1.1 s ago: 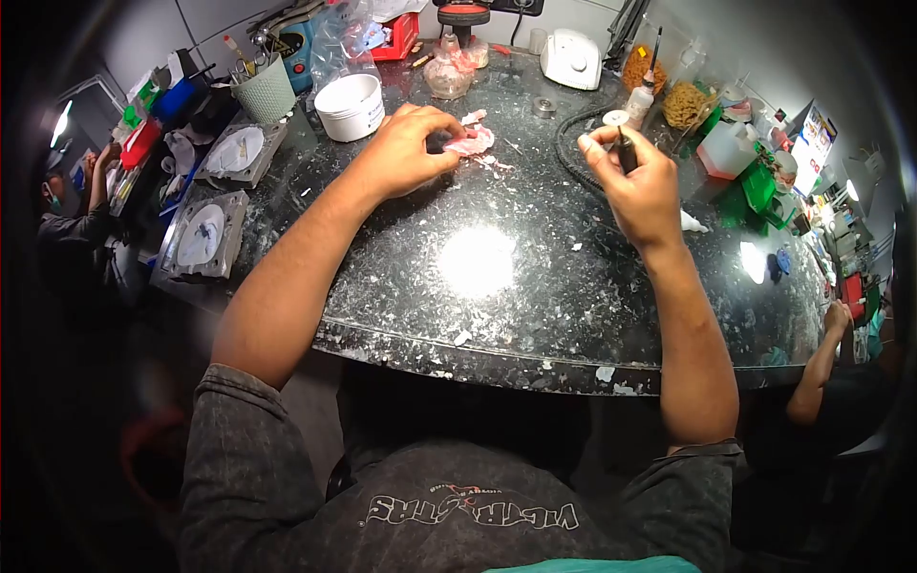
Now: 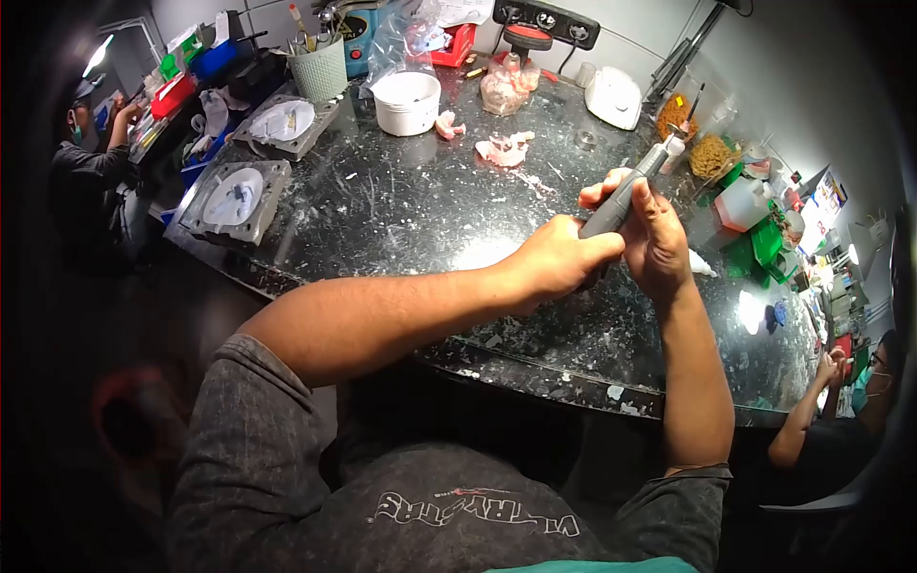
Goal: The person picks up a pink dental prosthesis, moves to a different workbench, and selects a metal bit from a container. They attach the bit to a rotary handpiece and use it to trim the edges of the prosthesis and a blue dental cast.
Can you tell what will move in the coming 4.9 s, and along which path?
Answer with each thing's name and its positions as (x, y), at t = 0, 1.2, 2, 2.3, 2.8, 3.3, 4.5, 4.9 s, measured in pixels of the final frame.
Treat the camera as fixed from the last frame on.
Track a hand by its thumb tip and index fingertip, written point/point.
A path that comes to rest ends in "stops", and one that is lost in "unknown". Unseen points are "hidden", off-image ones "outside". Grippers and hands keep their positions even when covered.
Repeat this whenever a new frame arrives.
grey rotary handpiece: (613, 208) (645, 259) (606, 181) (604, 211) (618, 240) (607, 264) hidden hidden
white plastic cup of bits: (405, 103) (405, 103) (405, 103) (405, 103) (405, 103) (424, 99) (579, 213) (582, 221)
metal mandrel bit with dark head: (669, 142) (610, 178) (591, 183) stops
left hand: (618, 244)/(607, 261) (624, 288)/(618, 275) (612, 208)/(605, 219) (618, 228)/(608, 225) (588, 131)/(582, 146) (452, 104)/(413, 68) (561, 252)/(606, 159) (567, 265)/(609, 170)
right hand: (648, 179)/(608, 181) (602, 181)/(608, 183) (634, 182)/(631, 156) (622, 185)/(614, 164) (616, 199)/(614, 185) (604, 229)/(607, 205) (613, 200)/(604, 201) (602, 218)/(580, 211)

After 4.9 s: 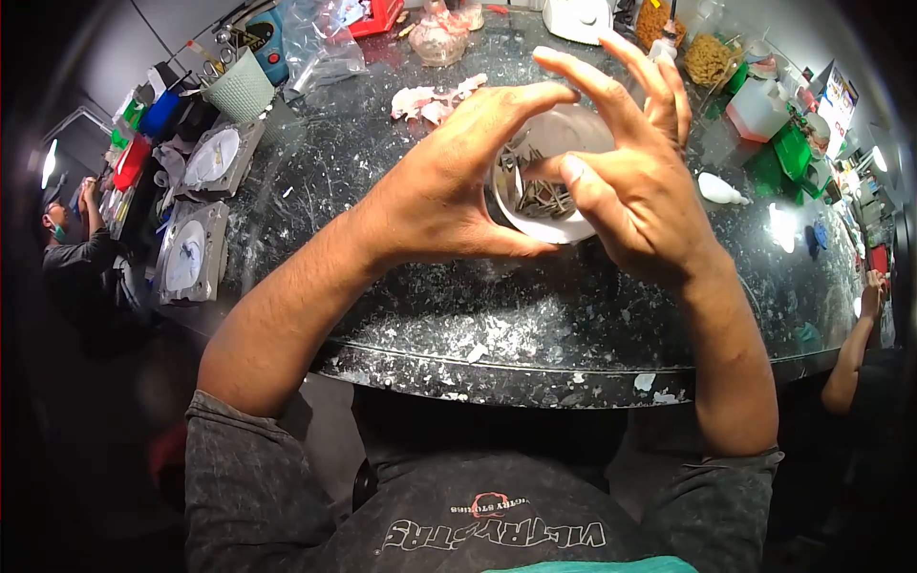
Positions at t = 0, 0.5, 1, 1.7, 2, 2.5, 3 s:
white plastic cup of bits: (553, 175) (555, 170) (552, 191) (556, 196) (561, 193) (426, 47) (325, 88)
thin metal bit: hidden hidden hidden hidden (557, 185) (665, 40) (669, 53)
left hand: (548, 239)/(571, 94) (540, 231)/(576, 91) (533, 249)/(572, 109) (542, 253)/(585, 117) (541, 253)/(591, 117) (461, 106)/(409, 5) (352, 54)/(295, 45)
right hand: (578, 168)/(550, 160) (579, 187)/(575, 168) (558, 226)/(554, 214) (558, 205)/(556, 189) (583, 186)/(579, 176) (697, 56)/(689, 56) (669, 81)/(656, 64)

